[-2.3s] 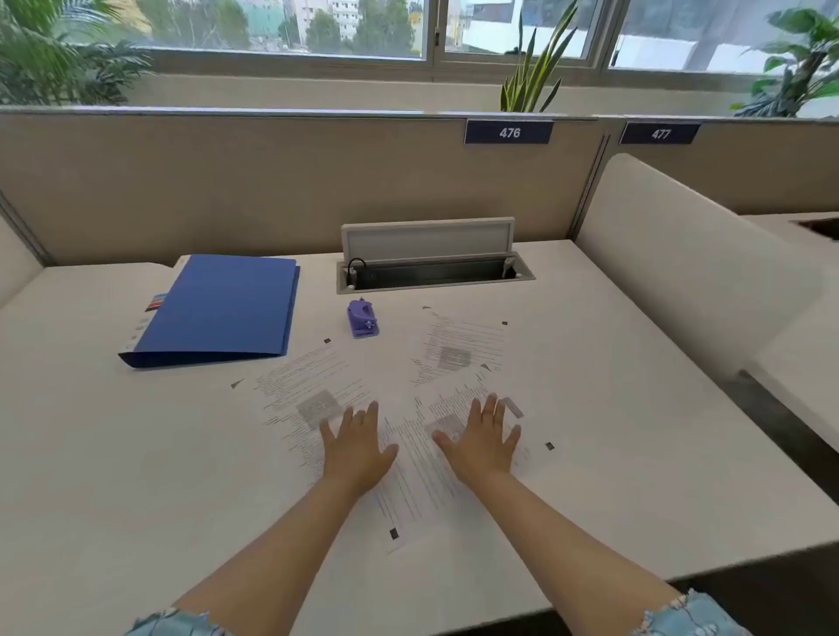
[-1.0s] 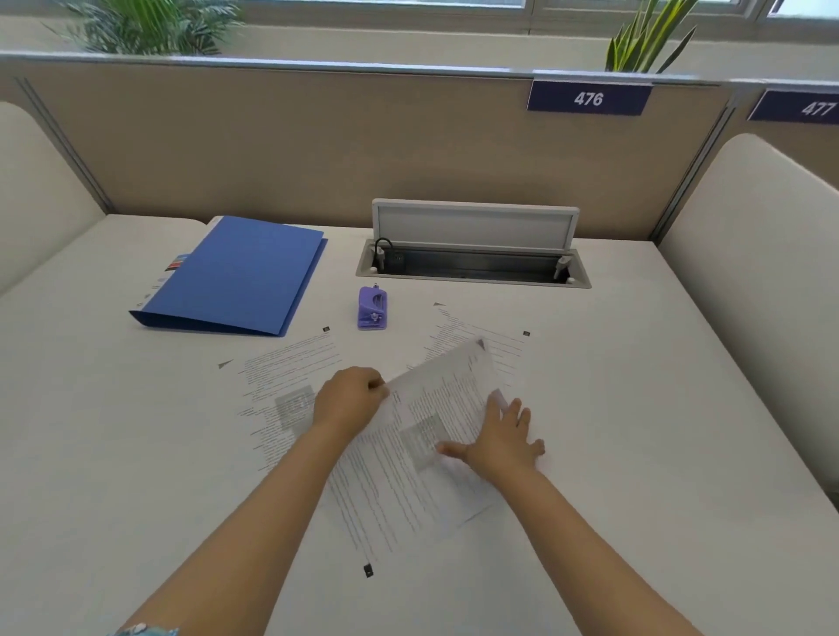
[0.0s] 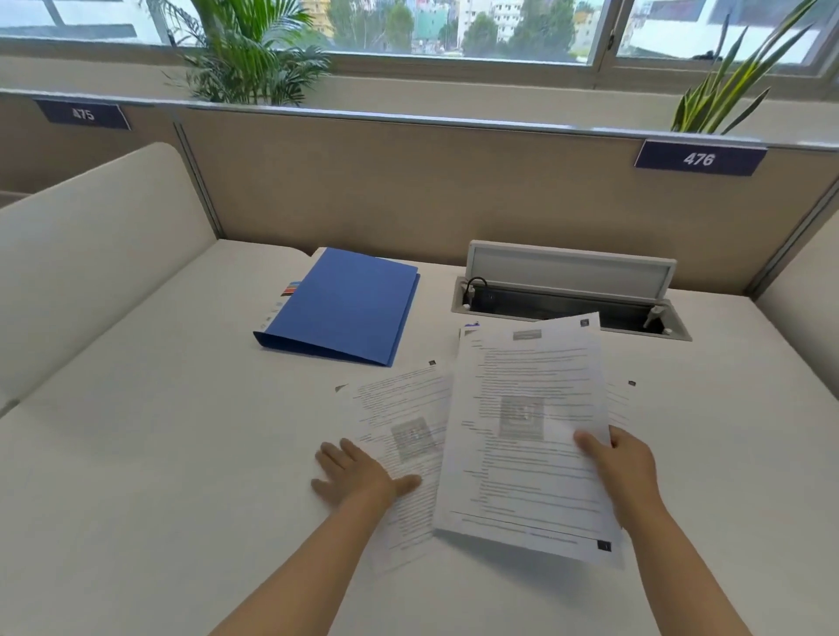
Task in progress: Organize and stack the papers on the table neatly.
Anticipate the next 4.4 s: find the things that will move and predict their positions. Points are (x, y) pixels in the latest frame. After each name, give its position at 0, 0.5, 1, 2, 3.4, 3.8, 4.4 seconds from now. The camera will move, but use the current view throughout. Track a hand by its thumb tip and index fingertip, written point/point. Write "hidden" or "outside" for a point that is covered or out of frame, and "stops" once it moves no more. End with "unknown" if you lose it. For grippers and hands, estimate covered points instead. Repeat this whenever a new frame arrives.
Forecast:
printed paper sheet: (522, 433) (504, 456) (454, 478) (453, 480) (430, 345) (428, 366) (443, 413)
printed paper sheet: (412, 449) (410, 456) (375, 424) (373, 426) (444, 231) hidden hidden
printed paper sheet: (620, 407) (620, 407) (620, 407) (620, 407) (620, 407) (620, 407) (571, 424)
left hand: (421, 477)/(336, 440) (408, 489)/(377, 420) (376, 458)/(354, 436) (361, 471)/(364, 464) (370, 354)/(374, 345) (379, 368)/(378, 353) (398, 410)/(403, 401)
right hand: (577, 433)/(574, 436) (554, 451)/(552, 451) (503, 477)/(505, 482) (511, 469)/(505, 481) (483, 351)/(486, 353) (482, 367)/(481, 358) (558, 438)/(607, 445)

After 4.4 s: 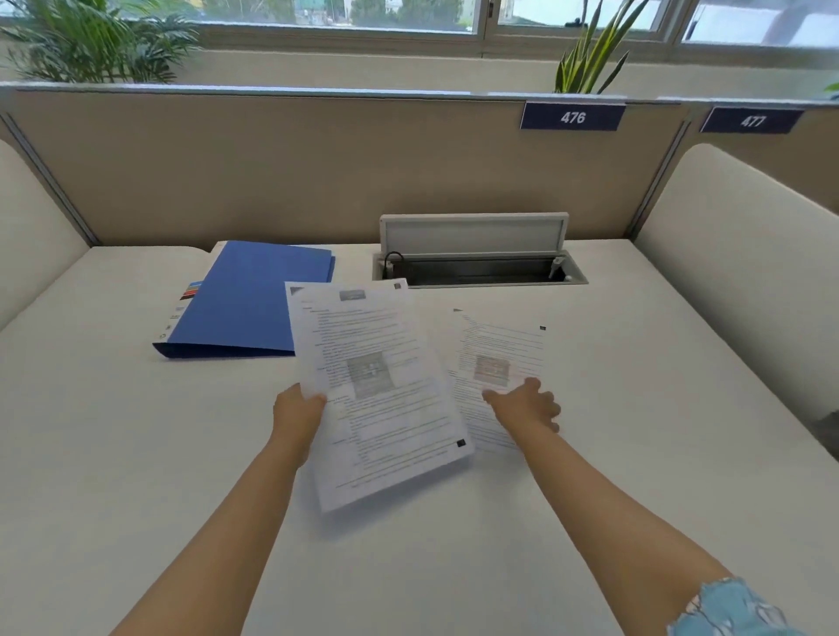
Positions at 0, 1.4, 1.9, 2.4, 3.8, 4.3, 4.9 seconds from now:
printed paper sheet: (374, 387) (407, 421) (432, 494) hidden hidden hidden hidden
printed paper sheet: (494, 374) (475, 295) (420, 380) (414, 421) (399, 325) (396, 313) (388, 331)
left hand: (327, 393)/(331, 383) (360, 435)/(364, 425) (312, 395)/(366, 421) (359, 418)/(367, 425) (349, 342)/(354, 330) (343, 317)/(351, 324) (354, 297)/(349, 298)
right hand: (484, 389)/(528, 386) (504, 278)/(502, 294) (484, 392)/(490, 399) (469, 425)/(473, 433) (452, 340)/(455, 332) (466, 315)/(532, 282) (466, 323)/(471, 319)

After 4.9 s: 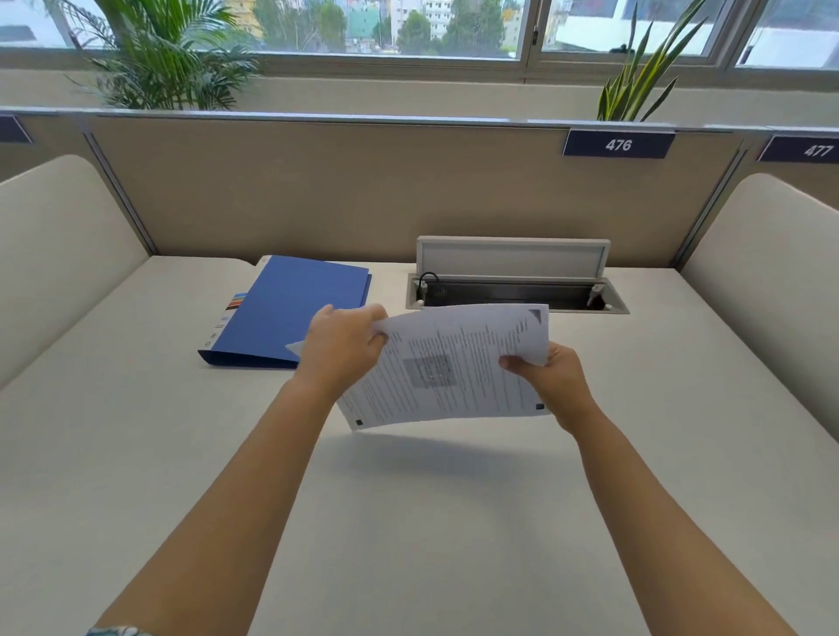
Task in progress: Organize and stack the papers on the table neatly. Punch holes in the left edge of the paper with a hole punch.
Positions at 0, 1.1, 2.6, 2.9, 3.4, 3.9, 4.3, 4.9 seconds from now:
printed paper sheet: (430, 367) (444, 386) (449, 345) (451, 350) (445, 377) (490, 368) (504, 413) (520, 392)
left hand: (390, 320)/(384, 320) (371, 392)/(371, 382) (406, 349)/(408, 345) (409, 346)/(410, 347) (434, 338)/(436, 335) (430, 348)/(375, 343) (451, 401)/(453, 395) (430, 330)/(426, 335)
right hand: (500, 352)/(507, 348) (507, 405)/(514, 390) (487, 358)/(490, 351) (485, 366)/(510, 345) (462, 341)/(466, 318) (536, 373)/(538, 374) (539, 416)/(542, 418) (554, 391)/(553, 390)

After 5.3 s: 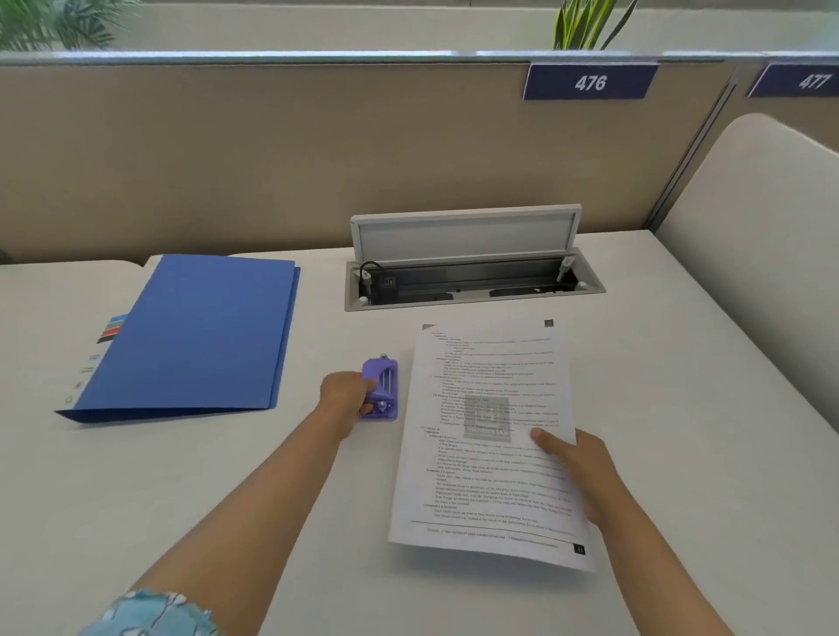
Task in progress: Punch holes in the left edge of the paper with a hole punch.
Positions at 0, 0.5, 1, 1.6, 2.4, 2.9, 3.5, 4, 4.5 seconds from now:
printed paper sheet: (488, 433) (485, 527) (472, 522) (465, 529) (451, 525) stops
purple hole punch: (380, 388) (360, 516) (359, 516) (358, 513) (356, 514) (356, 511) stops
left hand: (372, 386)/(370, 387) (350, 506)/(352, 502) (351, 505)/(353, 504) (352, 501)/(350, 500) (352, 500)/(351, 504) (352, 501)/(351, 500) (347, 478)/(342, 488) (347, 481)/(323, 506) (348, 485)/(324, 513)
right hand: (531, 432)/(528, 427) (530, 528)/(527, 518) (516, 523)/(514, 509) (509, 521)/(508, 513) (495, 519)/(496, 514) (490, 513)/(491, 510) stops

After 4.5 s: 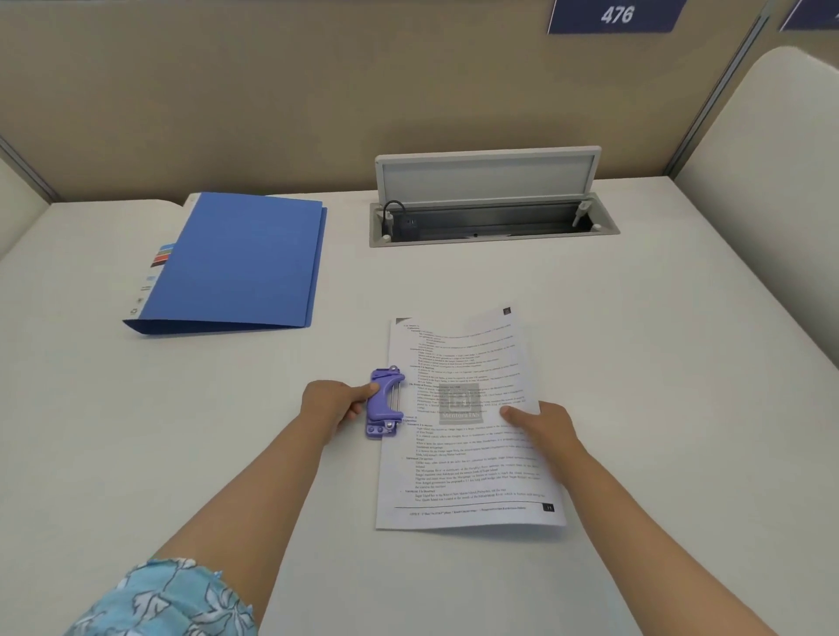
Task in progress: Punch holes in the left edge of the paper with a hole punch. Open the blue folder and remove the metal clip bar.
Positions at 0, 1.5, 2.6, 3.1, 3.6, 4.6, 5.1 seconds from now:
printed paper sheet: (463, 417) (521, 374) (508, 347) (412, 370) (375, 362) (387, 348) (376, 381)
purple hole punch: (384, 401) (406, 386) hidden (501, 349) stops
blue ring binder folder: (236, 262) (236, 262) (236, 262) (236, 262) (236, 262) (218, 282) (130, 365)
left hand: (377, 387)/(358, 406) (397, 375)/(396, 380) (440, 369)/(446, 364) (340, 397)/(338, 393) (269, 361)/(276, 361) (163, 301)/(177, 265) (63, 380)/(90, 391)
right hand: (499, 410)/(501, 410) (564, 374)/(564, 367) (551, 340)/(550, 338) (453, 364)/(455, 351) (404, 365)/(411, 353) (414, 349)/(421, 335) (409, 381)/(412, 374)

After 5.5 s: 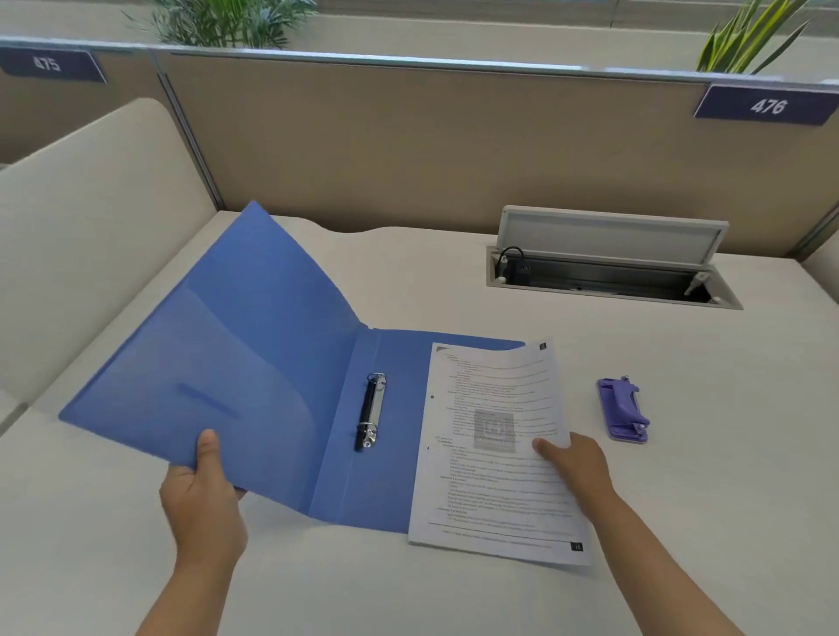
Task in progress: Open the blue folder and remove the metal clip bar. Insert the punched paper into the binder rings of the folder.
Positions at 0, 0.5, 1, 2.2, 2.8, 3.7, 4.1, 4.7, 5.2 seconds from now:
blue ring binder folder: (321, 407) (318, 425) (317, 427) (311, 415) stops
black clip bar: (364, 413) (364, 413) (364, 413) (364, 413) (374, 397) (379, 395) (408, 405) (630, 474) (636, 489)
left hand: (203, 426)/(212, 416) (201, 463)/(194, 458) (215, 500)/(180, 445) (361, 463)/(352, 449) (372, 411)/(368, 414) (386, 397)/(381, 395) (413, 396)/(405, 406) (415, 441)/(423, 435) (441, 469)/(437, 450)
right hand: (536, 442)/(539, 443) (457, 432)/(465, 389) (396, 430)/(391, 426) (394, 428)/(391, 428) (406, 428)/(395, 422) (400, 429)/(394, 429) (408, 402)/(404, 404) (639, 488)/(632, 485) (532, 468)/(564, 446)

